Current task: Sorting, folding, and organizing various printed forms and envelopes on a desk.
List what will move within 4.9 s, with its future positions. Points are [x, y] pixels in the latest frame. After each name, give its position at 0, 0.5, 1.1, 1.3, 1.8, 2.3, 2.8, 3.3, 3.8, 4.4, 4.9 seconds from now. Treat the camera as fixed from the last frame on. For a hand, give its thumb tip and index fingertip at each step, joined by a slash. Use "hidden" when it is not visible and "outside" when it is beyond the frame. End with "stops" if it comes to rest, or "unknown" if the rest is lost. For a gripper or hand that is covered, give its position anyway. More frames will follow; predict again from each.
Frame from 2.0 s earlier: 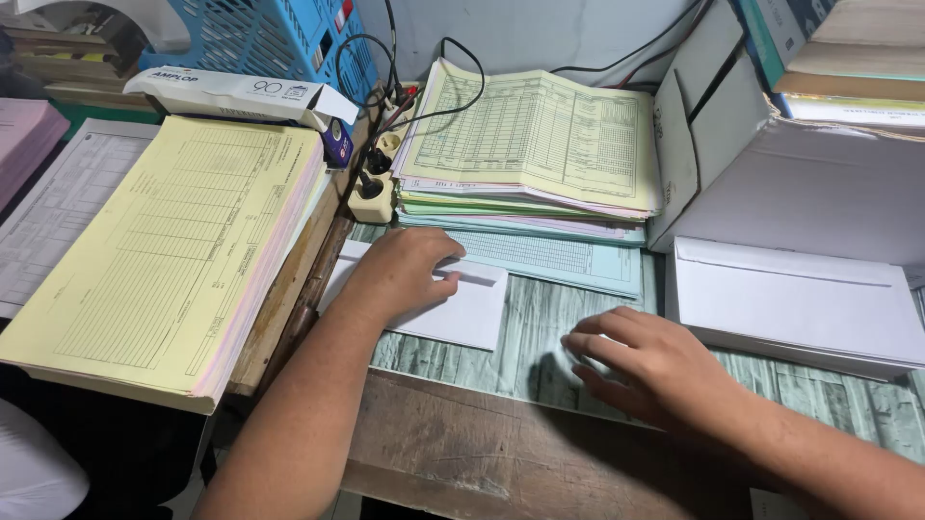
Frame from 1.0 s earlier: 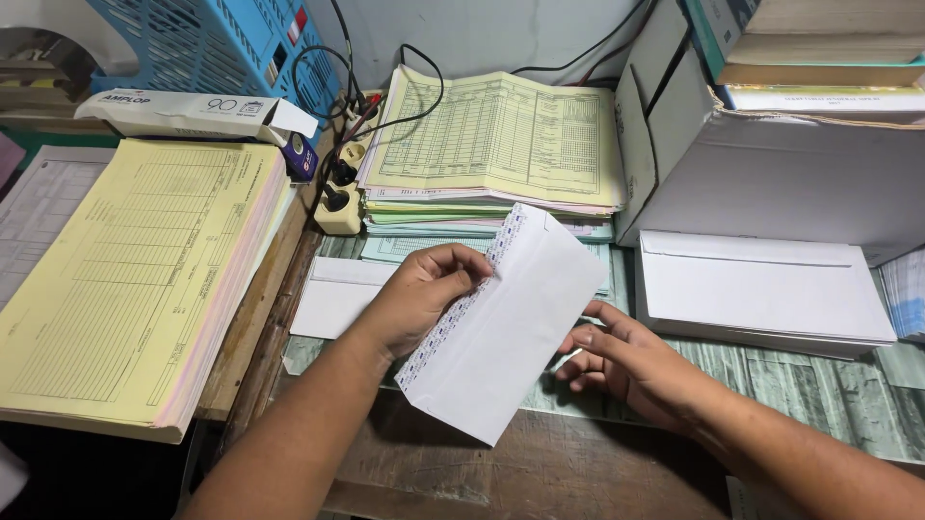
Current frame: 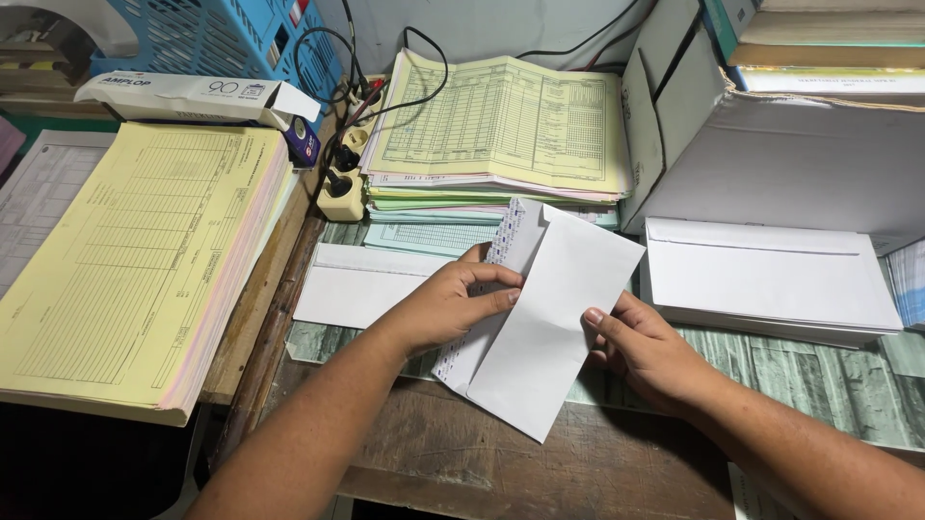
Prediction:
white envelope: [543, 318] [540, 327] [596, 289] [568, 350] [561, 292] [563, 284] [553, 308] [545, 337] [615, 322] [738, 268] [756, 273]
white printed grid form: hidden [493, 305] [459, 264] [469, 339] [483, 378] [503, 382] [491, 394] [489, 419] [516, 390] [546, 362] [539, 335]
left hand: [512, 297]/[519, 288] [502, 289]/[496, 283] [442, 252]/[440, 210] [484, 286]/[480, 244] [480, 281]/[503, 271] [494, 243]/[515, 253] [505, 284]/[511, 267] [526, 310]/[538, 304] [521, 282]/[522, 293] [529, 337]/[538, 285] [521, 311]/[527, 280]
right hand: [593, 315]/[577, 315] [585, 324]/[574, 320] [636, 305]/[634, 258] [628, 310]/[651, 245] [627, 300]/[621, 247] [619, 323]/[629, 242] [616, 308]/[606, 287] [593, 319]/[567, 305] [714, 328]/[630, 276] [742, 319]/[732, 251] [624, 354]/[619, 344]

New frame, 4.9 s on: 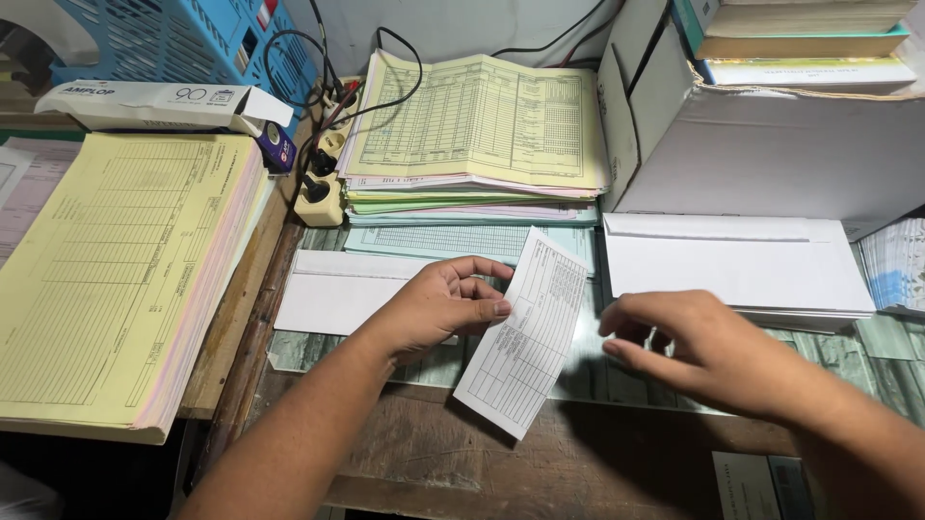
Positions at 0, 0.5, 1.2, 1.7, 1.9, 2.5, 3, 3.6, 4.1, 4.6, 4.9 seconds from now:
white printed grid form: [525, 334] [519, 327] [547, 318] [592, 295] [590, 410] [629, 421] [613, 433] [602, 426] [608, 423] stops
left hand: [505, 311]/[510, 279] [529, 323]/[506, 300] [529, 312]/[507, 294] [416, 291]/[412, 223] [448, 396]/[458, 315] [604, 503]/[606, 413] [576, 482]/[602, 384] [580, 488]/[548, 398] [628, 508]/[584, 364] [627, 497]/[628, 381] [607, 512]/[601, 372]
right hand: [608, 350]/[603, 340] [546, 350]/[540, 306] [570, 317]/[555, 296] [768, 299]/[772, 273] [724, 406]/[732, 319] [695, 425]/[680, 383] [641, 444]/[621, 389] [647, 438]/[655, 368] [629, 467]/[655, 363] [633, 470]/[650, 368] [646, 478]/[664, 372]

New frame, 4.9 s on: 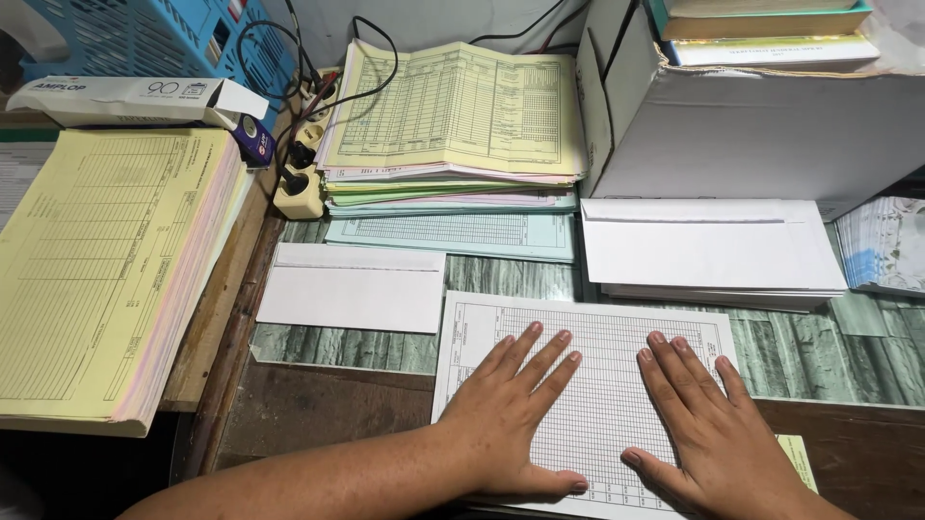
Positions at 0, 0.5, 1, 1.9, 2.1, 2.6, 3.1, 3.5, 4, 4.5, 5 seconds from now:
white printed grid form: [590, 404] [591, 404] [588, 408] [561, 372] [544, 283] [458, 130] [440, 153] [449, 112] [440, 100] [449, 109] [449, 109]
left hand: [584, 488]/[579, 353] [493, 428]/[497, 331] outside/[574, 412] [432, 411]/[476, 394] [348, 324]/[392, 265] [294, 203]/[338, 183] [349, 237]/[349, 180] [364, 235]/[348, 185] [381, 251]/[369, 211] [405, 297]/[379, 217] [390, 269]/[389, 236]
right hand: [624, 456]/[641, 352] [689, 440]/[701, 337] outside/[610, 397] [737, 418]/[698, 366] [711, 265]/[701, 243] [611, 175]/[606, 181] [553, 177]/[544, 165] [548, 155]/[534, 140] [487, 191]/[488, 123] [436, 238]/[412, 160] [501, 393]/[469, 353]

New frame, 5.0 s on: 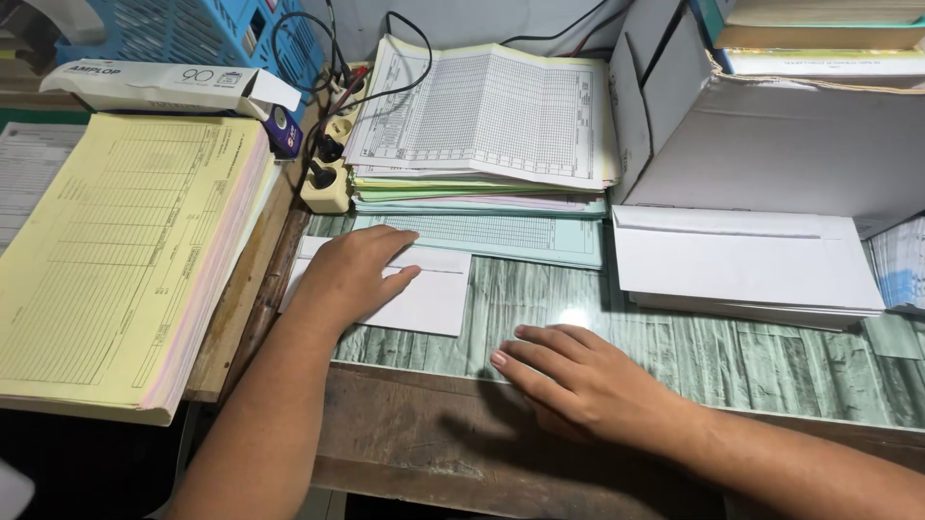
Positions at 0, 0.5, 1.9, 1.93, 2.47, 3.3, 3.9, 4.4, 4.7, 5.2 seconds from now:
white envelope: [405, 295] [409, 304] [538, 340] [538, 341] [547, 336] [725, 262] [540, 372] [529, 362] [566, 294] [576, 299]
pink printed form: hidden hidden hidden hidden [480, 298] [452, 295] [469, 258] stops
left hand: [413, 270]/[413, 237] [416, 248]/[431, 222] [504, 302]/[508, 304] [504, 303]/[508, 304] [462, 277]/[465, 275] [444, 274]/[431, 240] [512, 329]/[517, 323] [489, 299]/[488, 329] [441, 246]/[469, 279] [452, 281]/[475, 265]
right hand: [528, 401]/[498, 360] [549, 379]/[528, 316] [574, 317]/[545, 282] [574, 317]/[545, 281] [596, 344]/[556, 274] [776, 280]/[764, 241] [639, 315]/[604, 291] [603, 324]/[585, 271] [657, 285]/[657, 226] [694, 267]/[688, 205]

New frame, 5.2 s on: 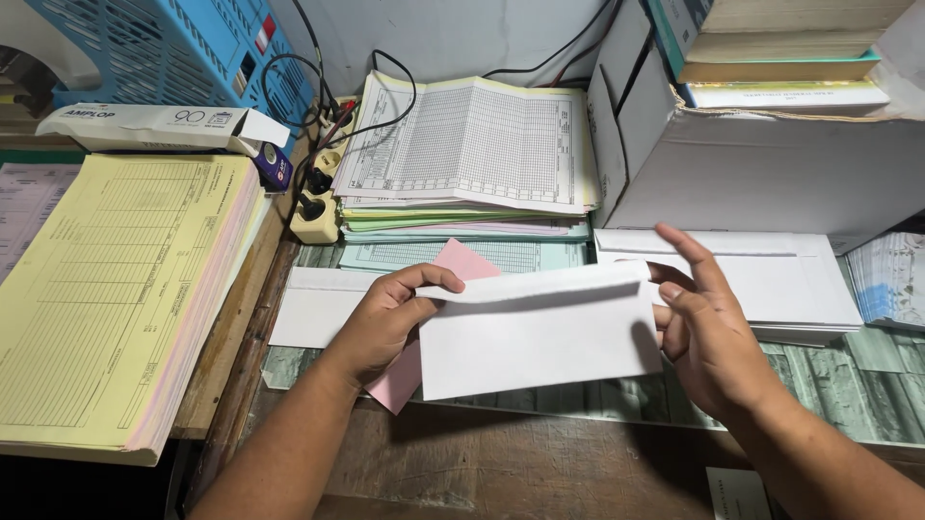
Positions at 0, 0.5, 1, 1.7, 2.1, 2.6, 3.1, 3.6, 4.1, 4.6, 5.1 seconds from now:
white envelope: [538, 332] [671, 274] [747, 283] stops
pink printed form: [457, 266] [429, 331] [429, 329] [431, 323] [440, 324] [483, 387] [530, 394] [534, 363] [535, 382] [547, 378] [550, 357]
left hand: [438, 308]/[459, 291] [429, 285]/[460, 267] [432, 279]/[449, 272] [455, 321]/[399, 229] [456, 338]/[434, 252] [473, 345]/[484, 312] [498, 354]/[504, 330] [507, 344]/[497, 320] [539, 386]/[533, 344] [517, 350]/[521, 309] [517, 353]/[532, 356]
right hand: [671, 289]/[663, 228] [745, 247]/[740, 222] [692, 258]/[707, 222] [609, 312]/[608, 253] [544, 418]/[523, 364] [560, 376]/[546, 344] [569, 352]/[562, 336] [565, 397]/[552, 372] [535, 414]/[519, 324] [559, 386]/[553, 341] [606, 361]/[602, 357]

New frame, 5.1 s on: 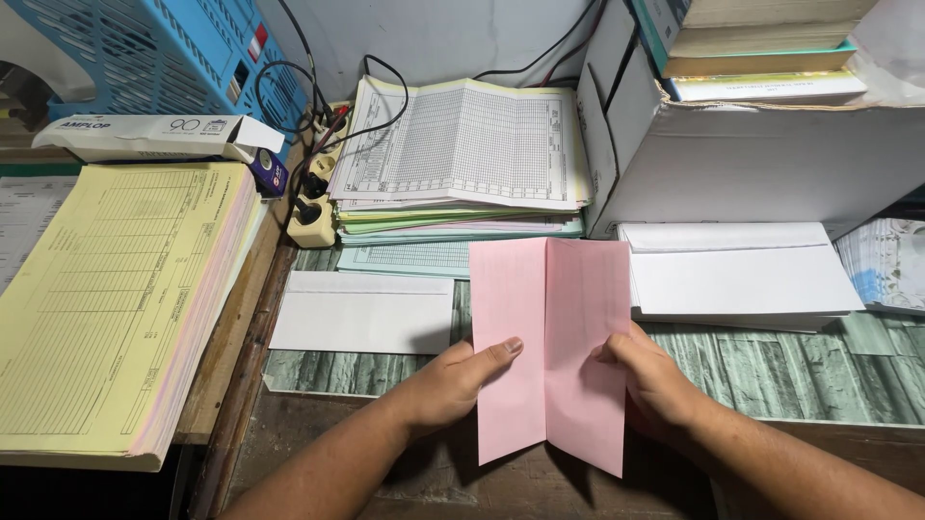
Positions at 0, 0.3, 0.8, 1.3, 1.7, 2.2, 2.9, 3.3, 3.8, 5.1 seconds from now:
pink printed form: [548, 351] [548, 350] [553, 356] [554, 351] [547, 354] [553, 350] [567, 402] [552, 416] [549, 419] [558, 424]
left hand: [515, 346]/[530, 349] [503, 331]/[505, 335] [493, 322]/[512, 330] [523, 356]/[533, 348] [503, 342]/[498, 368] [517, 355]/[517, 341] [528, 389]/[501, 361] [483, 429]/[497, 454] [442, 486]/[456, 452] [552, 494]/[524, 391]
right hand: [603, 352]/[599, 349] [617, 368]/[626, 368] [620, 354]/[625, 354] [616, 349]/[610, 345] [600, 364]/[577, 321] [591, 366]/[603, 360] [597, 401]/[615, 371] [616, 463]/[615, 473] [689, 462]/[653, 463] [617, 474]/[635, 376]

